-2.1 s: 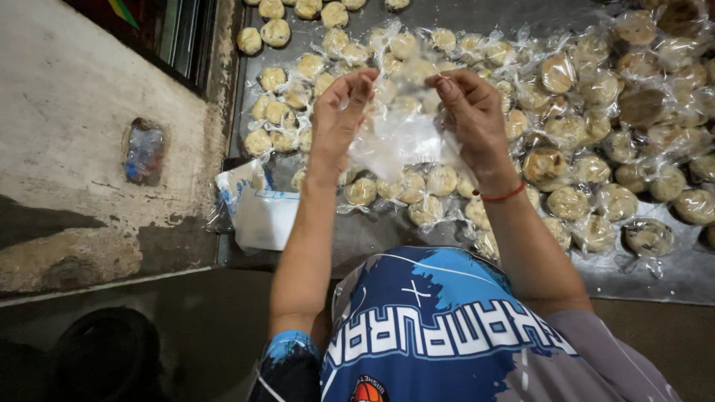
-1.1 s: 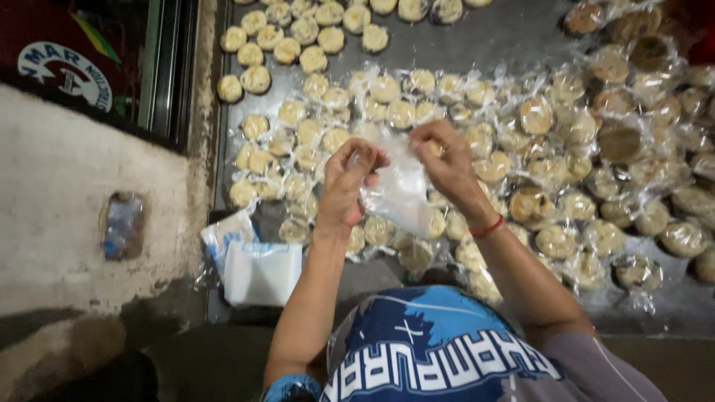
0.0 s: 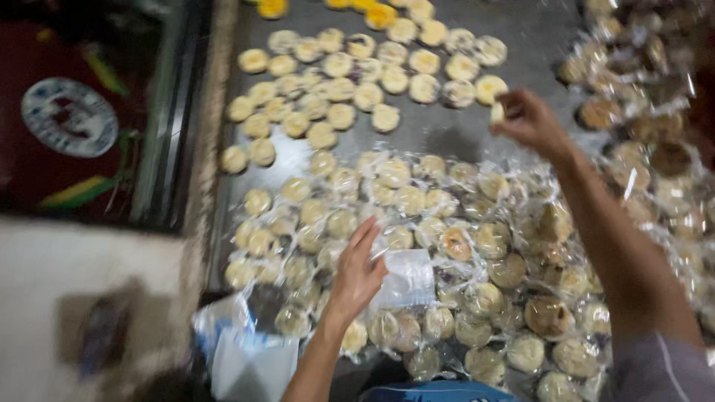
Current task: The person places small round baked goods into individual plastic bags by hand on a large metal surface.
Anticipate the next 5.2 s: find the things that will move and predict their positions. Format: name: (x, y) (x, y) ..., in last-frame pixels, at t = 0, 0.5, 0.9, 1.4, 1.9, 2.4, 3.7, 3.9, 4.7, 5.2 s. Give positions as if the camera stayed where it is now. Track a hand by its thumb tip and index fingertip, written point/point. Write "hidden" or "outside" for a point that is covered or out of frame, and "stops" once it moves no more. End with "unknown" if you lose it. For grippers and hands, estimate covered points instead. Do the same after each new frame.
bunch of clear plastic bags: (402, 279) (406, 327) (392, 304) (398, 337) (404, 354) (392, 356) (416, 383) (420, 386) (418, 339) (419, 349)
round browned pastry: (497, 114) (419, 282) (429, 316) (410, 318) (407, 359) (403, 401) (423, 353) (425, 346) hidden hidden
clear plastic bag: hidden hidden hidden (386, 317) (404, 344) (401, 377) (416, 334) (425, 341) hidden hidden
left hand: (379, 257)/(377, 226) (410, 297)/(407, 246) (369, 304)/(371, 295) (378, 323)/(380, 303) (393, 342)/(395, 296) (395, 341)/(390, 317) (417, 335)/(414, 327) (420, 326)/(424, 322) (401, 311)/(387, 280) (410, 319)/(399, 305)
right hand: (494, 129)/(498, 103) (419, 296)/(418, 262) (428, 341)/(445, 298) (421, 347)/(436, 293) (405, 361)/(397, 339) (434, 358)/(429, 350) (428, 341)/(423, 330) (428, 338)/(430, 332) (546, 309)/(543, 301) (431, 332)/(419, 323)

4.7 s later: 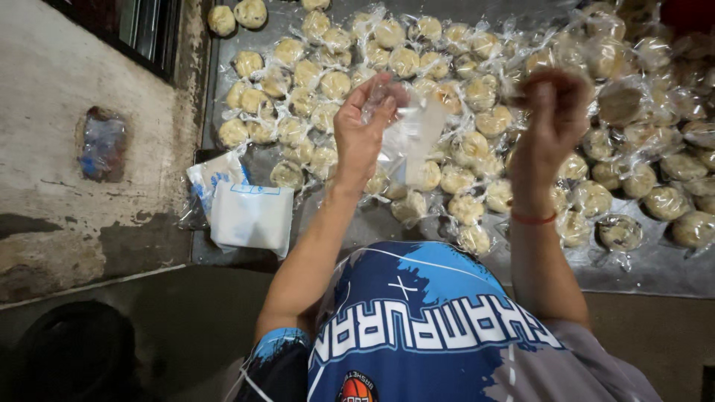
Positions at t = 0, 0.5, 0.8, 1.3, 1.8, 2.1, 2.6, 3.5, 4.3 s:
bunch of clear plastic bags: (411, 136) (412, 140) (410, 133) (385, 101) (377, 80) (381, 96) (374, 126) (372, 135) (309, 116)
round pale pastry: outside outside outside outside outside outside (373, 10) (390, 122) (400, 157)
clear plastic bag: hidden hidden hidden hidden hidden hidden hidden (390, 112) (398, 150)
left hand: (398, 101)/(386, 73) (408, 100)/(397, 94) (402, 104)/(398, 108) (350, 83)/(353, 85) (328, 81)/(339, 67) (337, 82)/(333, 64) (353, 89)/(343, 36) (360, 104)/(362, 98) (392, 129)/(393, 118)
right hand: (541, 85)/(539, 79) (426, 118)/(414, 117) (448, 100)/(447, 96) (404, 60)/(406, 60) outside outside (368, 87)/(358, 64) (417, 95)/(417, 98) (406, 123)/(399, 124)

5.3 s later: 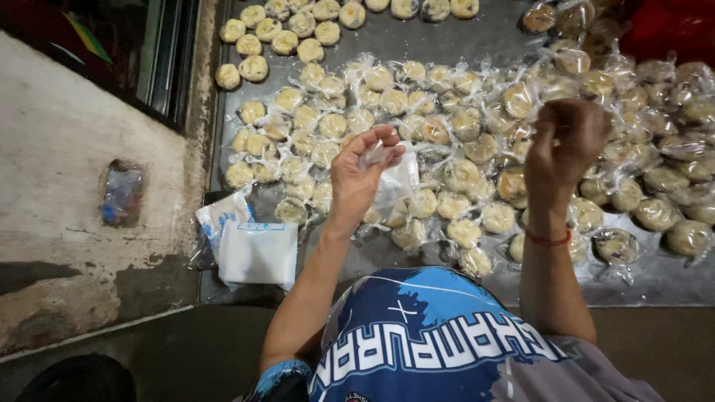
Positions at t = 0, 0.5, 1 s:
bunch of clear plastic bags: (394, 173) (420, 157) (409, 166)
left hand: (395, 149)/(390, 127) (404, 135)/(402, 125) (400, 137)/(400, 140)
right hand: (541, 108)/(537, 110) (456, 131)/(451, 133) (437, 133)/(450, 122)

